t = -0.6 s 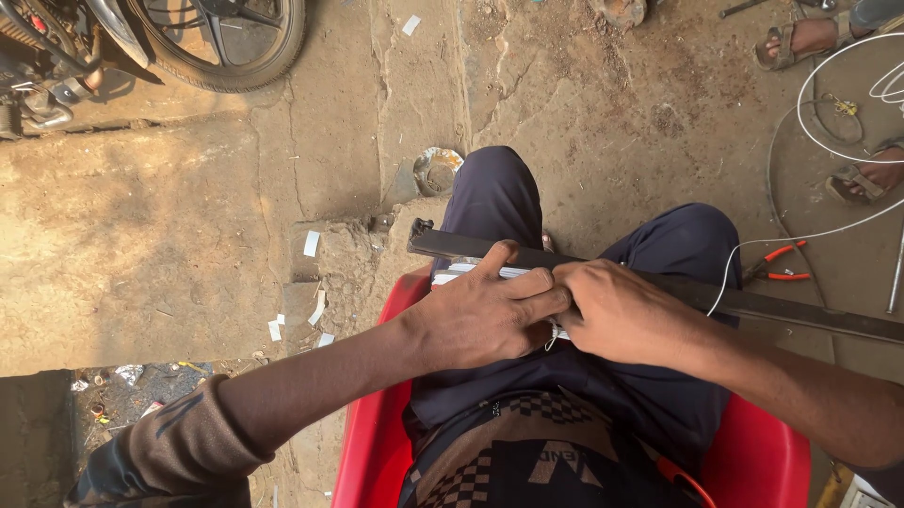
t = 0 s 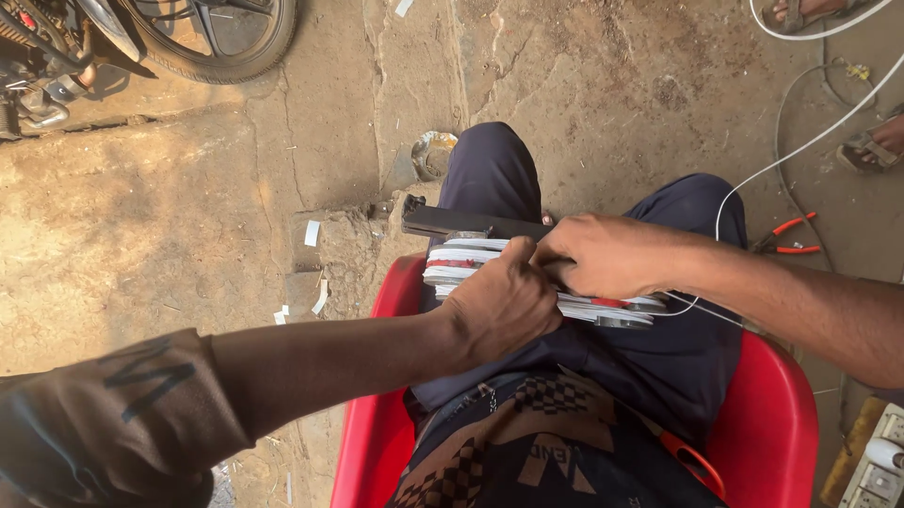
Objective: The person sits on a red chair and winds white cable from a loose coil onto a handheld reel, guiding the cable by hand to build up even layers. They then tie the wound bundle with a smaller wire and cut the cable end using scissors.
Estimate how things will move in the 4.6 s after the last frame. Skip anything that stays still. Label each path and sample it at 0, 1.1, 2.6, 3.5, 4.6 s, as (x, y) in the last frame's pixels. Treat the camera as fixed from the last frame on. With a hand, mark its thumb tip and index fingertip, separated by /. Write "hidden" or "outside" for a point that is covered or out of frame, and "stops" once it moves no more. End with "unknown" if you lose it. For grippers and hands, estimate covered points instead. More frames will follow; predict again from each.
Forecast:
black bar reel wound with white cable: (537, 277) (532, 282) (532, 284) (548, 298) (546, 286)
left hand: (528, 315)/(517, 310) (497, 319)/(482, 303) (507, 329)/(519, 322) (524, 316)/(534, 297) (534, 283)/(531, 263)
right hand: (558, 272)/(538, 270) (543, 281)/(523, 284) (549, 310)/(530, 312) (570, 332)/(568, 304) (596, 342)/(559, 289)

